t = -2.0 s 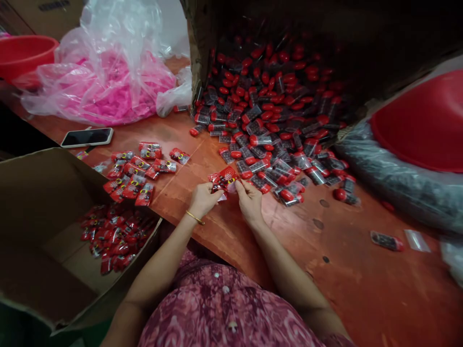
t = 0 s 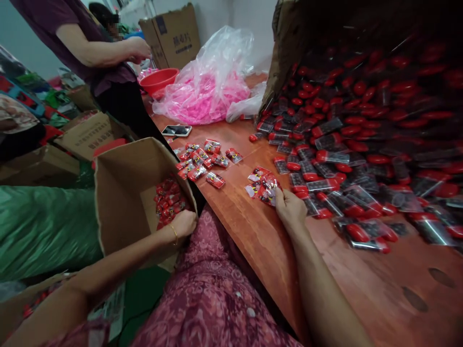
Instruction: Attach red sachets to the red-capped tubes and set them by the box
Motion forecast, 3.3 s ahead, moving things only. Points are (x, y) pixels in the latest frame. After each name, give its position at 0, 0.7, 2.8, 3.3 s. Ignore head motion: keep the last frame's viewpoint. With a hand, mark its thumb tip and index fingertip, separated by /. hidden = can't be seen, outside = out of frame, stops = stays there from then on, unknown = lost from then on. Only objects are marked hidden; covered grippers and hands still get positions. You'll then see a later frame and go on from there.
open cardboard box: (142, 204) (143, 197) (135, 196) (137, 191)
left hand: (195, 220)/(196, 224) (193, 192)/(184, 177) (189, 184)/(193, 182) (173, 151)/(170, 145)
right hand: (277, 190)/(275, 199) (275, 191)/(275, 197) (186, 195)/(183, 187) (189, 199)/(179, 190)

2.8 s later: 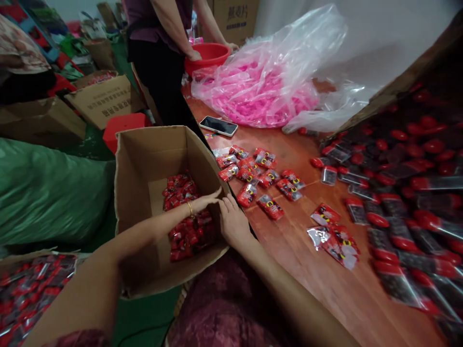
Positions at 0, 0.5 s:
left hand: (223, 196)/(226, 192) (208, 147)/(205, 138)

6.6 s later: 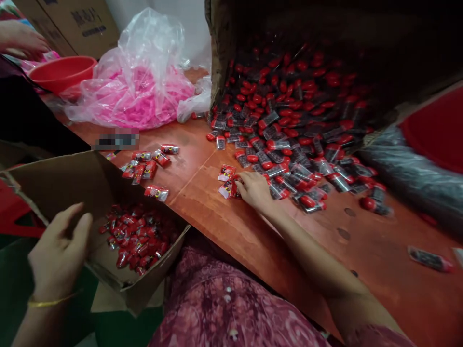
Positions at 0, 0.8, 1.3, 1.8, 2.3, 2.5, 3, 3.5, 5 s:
red printed sachet: hidden (250, 177) (280, 204) (260, 208) (253, 202) (254, 201) (260, 202) (260, 200) (256, 191)
red-capped clear tube: hidden hidden (291, 191) (291, 191) (269, 201) (276, 206) (290, 221) (283, 213) (272, 200)
left hand: (107, 211)/(105, 197) (259, 174)/(251, 189) (285, 207)/(277, 218) (271, 207)/(264, 213) (258, 196)/(252, 201) (260, 197)/(254, 203) (266, 198)/(259, 207) (274, 205)/(265, 207) (267, 197)/(268, 204)
right hand: (234, 181)/(232, 177) (259, 187)/(256, 177) (294, 207)/(288, 216) (274, 209)/(265, 216) (270, 209)/(276, 201) (276, 210)/(277, 209) (292, 228)/(289, 226) (283, 220)/(279, 217) (267, 213)/(263, 208)

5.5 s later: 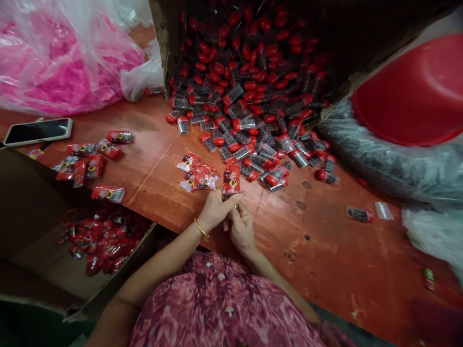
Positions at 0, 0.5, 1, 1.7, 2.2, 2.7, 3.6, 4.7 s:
red printed sachet: (231, 178) (229, 176) (236, 184) (238, 195) (236, 199) (135, 169) (102, 171) (102, 171)
red-capped clear tube: (231, 188) (231, 185) (237, 185) (238, 195) (236, 199) (135, 169) (102, 171) (102, 171)
red printed sachet: hidden hidden hidden hidden hidden hidden (221, 175) (214, 183)
left hand: (245, 196)/(240, 203) (237, 191)/(240, 199) (232, 191)/(235, 190) (229, 201)/(233, 195) (225, 205)/(231, 194) (146, 173)/(150, 174) (213, 177)/(216, 171) (217, 179)/(213, 184)
right hand: (231, 203)/(226, 211) (231, 200)/(228, 208) (237, 196)/(234, 187) (232, 202)/(230, 201) (229, 204)/(228, 202) (243, 179)/(239, 172) (228, 181)/(226, 178) (247, 207)/(248, 195)

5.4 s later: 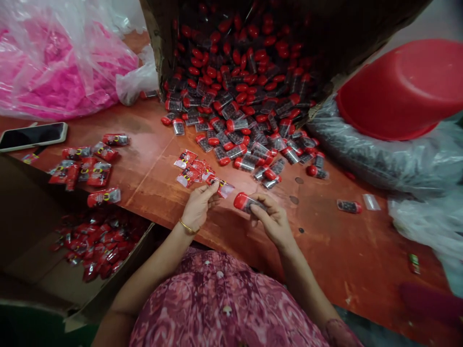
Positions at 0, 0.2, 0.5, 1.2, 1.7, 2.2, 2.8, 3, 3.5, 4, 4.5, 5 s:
red printed sachet: (218, 185) (220, 188) (221, 188) (220, 175) (216, 181) (124, 180) stops
red-capped clear tube: (248, 204) (245, 205) (240, 202) (230, 186) (220, 184) (124, 180) stops
red printed sachet: hidden hidden hidden hidden hidden hidden hidden (202, 171) (217, 179) (220, 179) (229, 178) (233, 177)
left hand: (220, 181)/(218, 188) (225, 184)/(223, 191) (228, 186)/(227, 192) (230, 181)/(230, 186) (229, 184)/(234, 190) (116, 170)/(142, 166) (195, 174)/(197, 169) (205, 168)/(205, 163) (220, 170)/(219, 161) (213, 168)/(229, 168) (217, 171)/(231, 164) (234, 179)/(231, 185)
right hand: (250, 204)/(246, 200) (245, 205)/(243, 201) (242, 201)/(240, 199) (235, 193)/(236, 195) (224, 190)/(227, 195) (256, 182)/(258, 171) (252, 197)/(251, 188) (236, 195)/(235, 186) (225, 182)/(219, 179) (225, 186)/(221, 187) (225, 186)/(222, 187) (239, 182)/(235, 185)

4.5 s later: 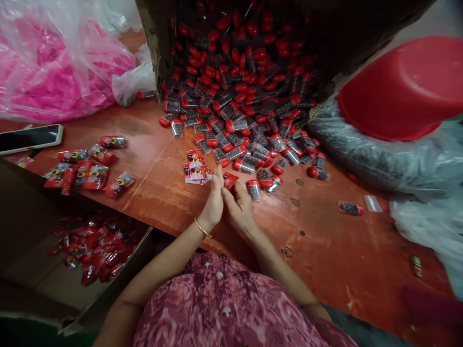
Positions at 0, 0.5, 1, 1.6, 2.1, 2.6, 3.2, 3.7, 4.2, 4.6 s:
red printed sachet: (229, 181) (233, 181) (229, 188) (222, 185) (217, 184) (223, 189) (223, 189) (224, 189) (227, 186) (225, 182)
red-capped clear tube: (253, 190) (253, 190) (253, 190) (255, 190) (252, 194) (245, 208) (244, 209) (246, 211) (241, 205) (239, 195)
left hand: (217, 175)/(231, 166) (235, 183)/(231, 189) (232, 189)/(230, 192) (224, 181)/(220, 185) (218, 181)/(215, 185) (225, 188)/(223, 188) (225, 186)/(222, 186) (225, 186)/(223, 187) (232, 188)/(229, 187) (237, 190)/(231, 189)
right hand: (225, 189)/(222, 191) (240, 186)/(235, 189) (234, 191)/(231, 197) (254, 189)/(257, 191) (252, 198)/(254, 198) (247, 205)/(245, 206) (245, 207)/(243, 207) (247, 209)/(246, 207) (243, 205)/(240, 205) (244, 197)/(240, 197)

